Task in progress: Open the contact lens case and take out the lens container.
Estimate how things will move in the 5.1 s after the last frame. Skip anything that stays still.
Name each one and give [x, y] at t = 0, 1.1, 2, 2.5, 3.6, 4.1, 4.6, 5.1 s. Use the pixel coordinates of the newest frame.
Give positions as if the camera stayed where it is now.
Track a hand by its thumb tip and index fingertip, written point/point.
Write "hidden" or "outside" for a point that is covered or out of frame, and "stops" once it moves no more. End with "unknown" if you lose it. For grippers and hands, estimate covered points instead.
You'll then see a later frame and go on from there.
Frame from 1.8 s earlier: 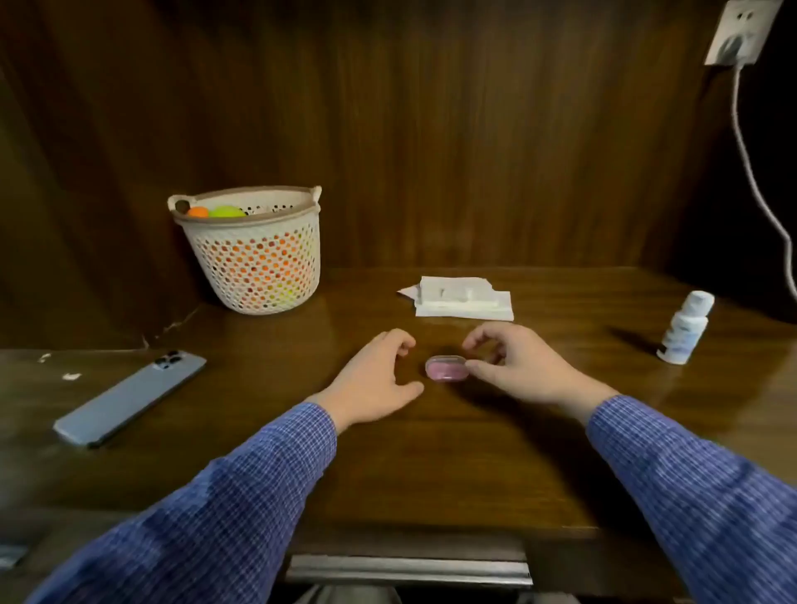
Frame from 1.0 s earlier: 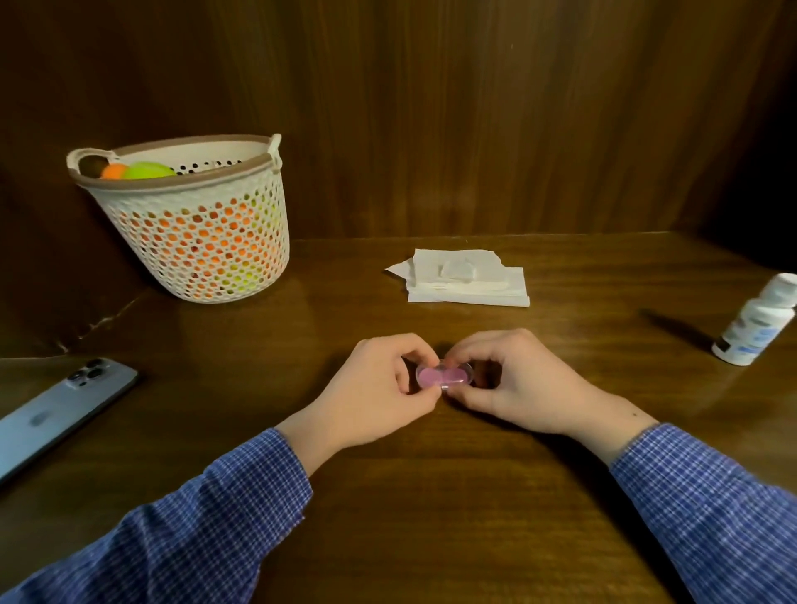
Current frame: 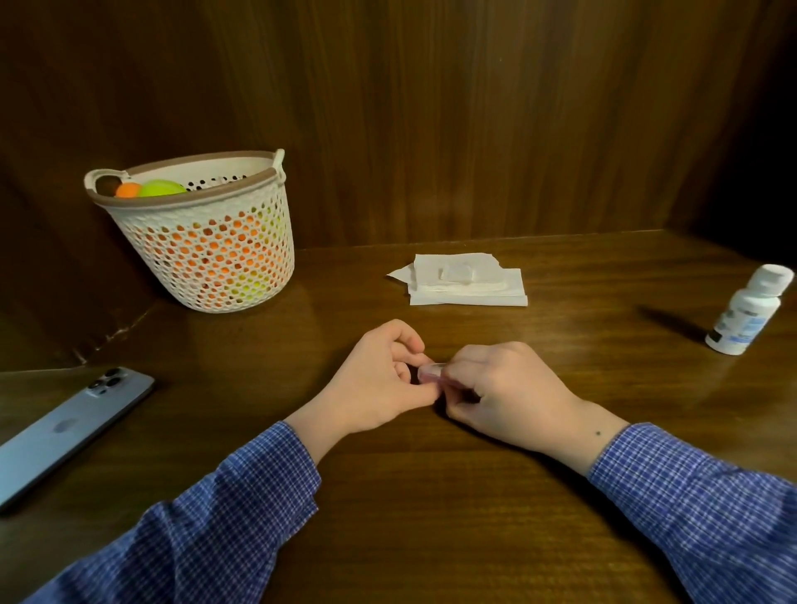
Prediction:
clear hinged plastic case: [436, 374] [453, 379] [444, 366] [444, 364] [434, 361] [435, 362] [428, 355] [424, 351]
translucent two-well lens container: [435, 376] [451, 390] [446, 379] [447, 379] [464, 404] stops
pink screw cap: hidden [463, 391] [457, 378] [458, 375] [477, 402] [477, 402] [477, 402] [472, 398]
pink screw cap: [428, 374] [438, 385] [435, 377] [434, 375] [451, 399] stops
left hand: [442, 387]/[429, 352] [444, 399]/[430, 342] [449, 391]/[418, 320] [448, 392]/[418, 319] [433, 377]/[421, 339] [426, 365]/[431, 358] [414, 359]/[419, 350] [459, 413]/[466, 398]
right hand: [440, 387]/[443, 388] [464, 334]/[458, 340] [446, 379]/[449, 378] [448, 380]/[452, 375] [445, 359]/[439, 340] [447, 363]/[440, 355] [451, 348]/[446, 340] [455, 413]/[464, 400]

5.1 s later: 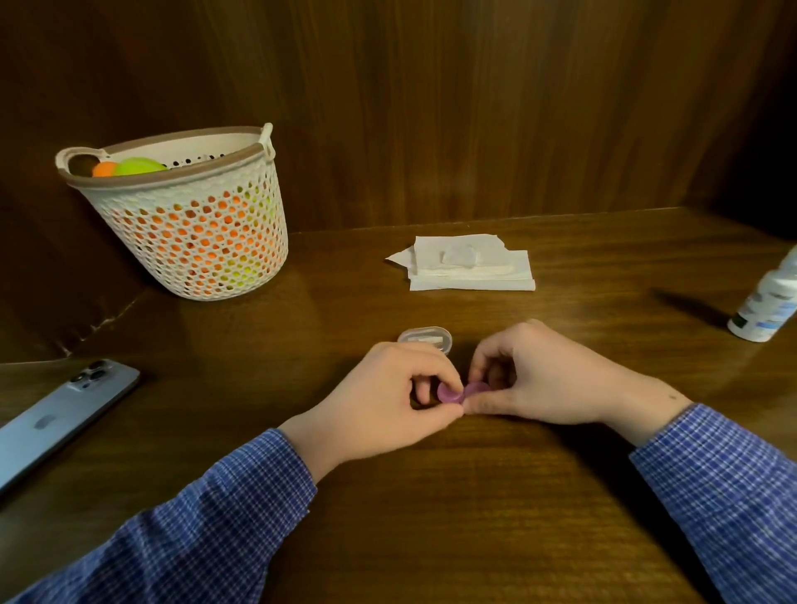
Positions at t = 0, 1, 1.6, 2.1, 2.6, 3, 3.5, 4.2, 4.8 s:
translucent two-well lens container: [462, 395] [447, 386] [447, 387] [447, 395] [444, 388] stops
pink screw cap: [476, 391] [458, 380] [459, 382] [459, 392] [456, 383] stops
left hand: [462, 407]/[470, 391] [444, 390]/[453, 373] [441, 391]/[453, 370] [439, 390]/[453, 375] stops
right hand: [458, 408]/[467, 393] [443, 393]/[454, 384] [437, 397]/[453, 385] [440, 406]/[452, 396] [441, 398]/[444, 367] [446, 395]/[443, 351] [442, 398]/[443, 344] [447, 397]/[441, 345] [449, 393]/[446, 357]

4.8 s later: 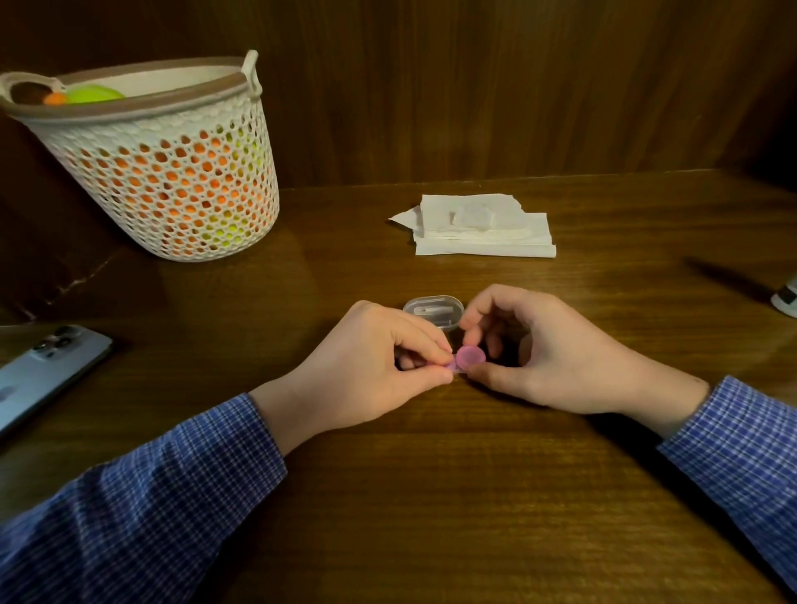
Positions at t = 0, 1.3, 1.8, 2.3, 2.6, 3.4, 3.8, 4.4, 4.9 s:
pink screw cap: [471, 357] [471, 357] [472, 357] [472, 357] [473, 355] [495, 314] stops
left hand: [449, 371]/[460, 353] [448, 369]/[461, 354] [447, 371]/[460, 353] [449, 370]/[462, 354] [447, 371]/[460, 354] [445, 370]/[458, 355] [446, 369]/[459, 355] [452, 379]/[460, 306] [433, 365]/[452, 300]
right hand: [462, 370]/[459, 330] [466, 372]/[457, 332] [470, 372]/[458, 335] [464, 371]/[457, 328] [470, 366]/[457, 326] [490, 328]/[488, 309] [487, 323]/[494, 309] [472, 380]/[456, 303] [474, 361]/[466, 309]

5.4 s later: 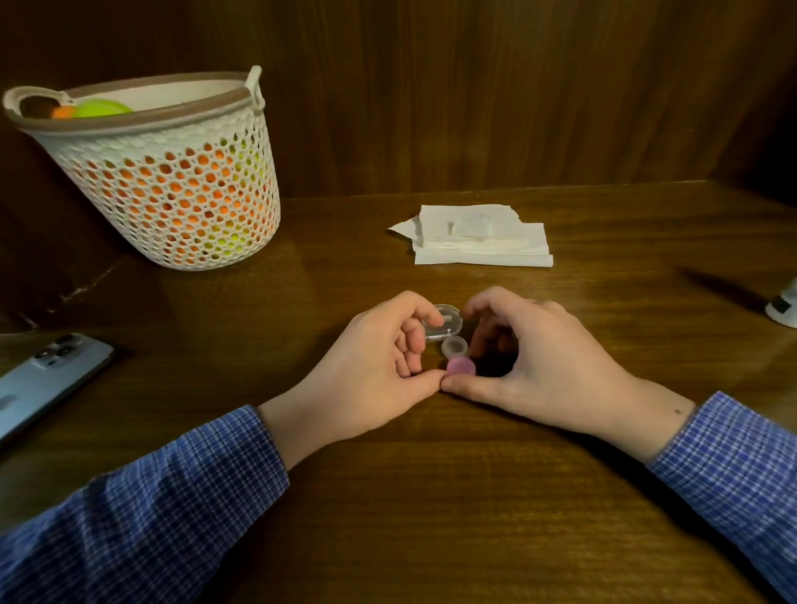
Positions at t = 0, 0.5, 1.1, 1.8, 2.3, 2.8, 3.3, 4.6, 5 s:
left hand: [442, 375]/[441, 321] [441, 375]/[445, 305] [445, 379]/[446, 315] [445, 379]/[449, 325] stops
right hand: [442, 389]/[447, 310] [456, 380]/[451, 319] [444, 374]/[457, 362] [446, 382]/[458, 374] [450, 380]/[446, 350] [451, 378]/[450, 329] [452, 379]/[451, 325] [463, 377]/[475, 336] [458, 381]/[463, 338]

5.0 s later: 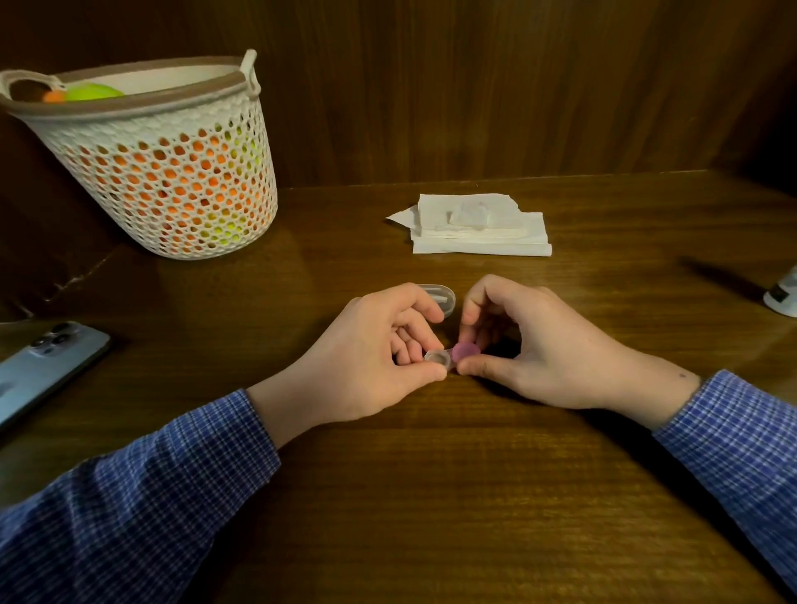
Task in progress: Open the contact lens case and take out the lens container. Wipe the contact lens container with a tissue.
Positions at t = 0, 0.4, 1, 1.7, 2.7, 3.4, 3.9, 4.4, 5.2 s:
translucent two-well lens container: [451, 359] [451, 359] [451, 359] [451, 359] [452, 356] [458, 360] [461, 360] [453, 357] outside
pink screw cap: [466, 354] [466, 356] [465, 354] [466, 355] [534, 298] [517, 314] hidden hidden hidden
left hand: [444, 369]/[446, 315] [441, 370]/[445, 317] [443, 368]/[444, 316] [442, 369]/[445, 316] [444, 367]/[448, 314] [451, 368]/[454, 316] [452, 368]/[453, 313] [448, 380]/[447, 305] outside
right hand: [455, 369]/[460, 326] [457, 376]/[451, 327] [454, 369]/[449, 330] [460, 371]/[447, 335] [531, 308]/[534, 274] [512, 325]/[513, 283] [465, 378]/[457, 320] [462, 370]/[455, 301] outside

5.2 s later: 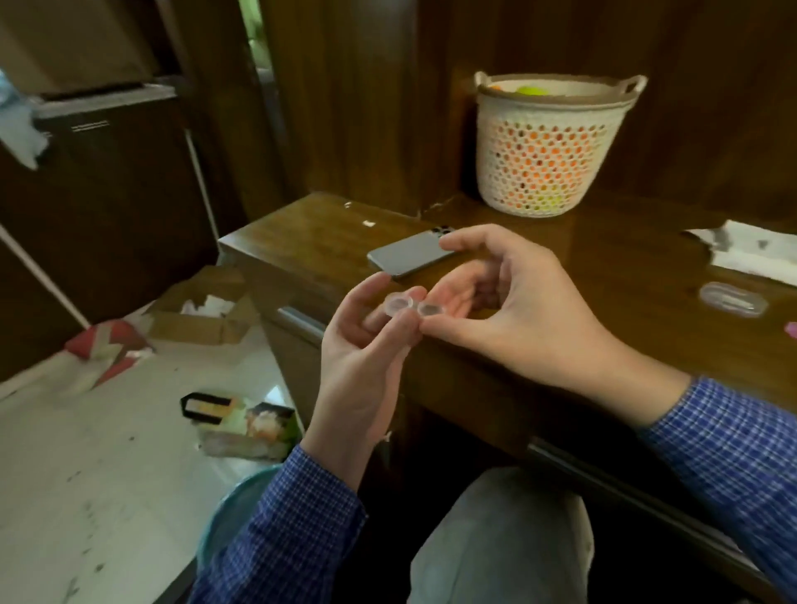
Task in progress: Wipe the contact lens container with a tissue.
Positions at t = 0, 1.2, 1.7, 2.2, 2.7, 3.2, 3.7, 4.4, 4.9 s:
translucent two-well lens container: [413, 306] [250, 460] [239, 465] [362, 291] outside outside [788, 359] stops
small folded white tissue: [772, 247] [772, 247] [772, 247] [772, 247] [772, 247] [772, 247] [772, 247] [780, 254] outside
left hand: [414, 312]/[396, 275] [244, 469]/[252, 450] [229, 470]/[241, 448] [366, 289]/[364, 260] [783, 313]/[783, 280] [796, 335]/outside [780, 363]/[796, 315] [775, 364]/[794, 319] [785, 361]/outside
right hand: [419, 319]/[437, 238] [243, 418]/[249, 402] [245, 411]/[248, 393] [421, 306]/[423, 281] outside outside outside outside outside

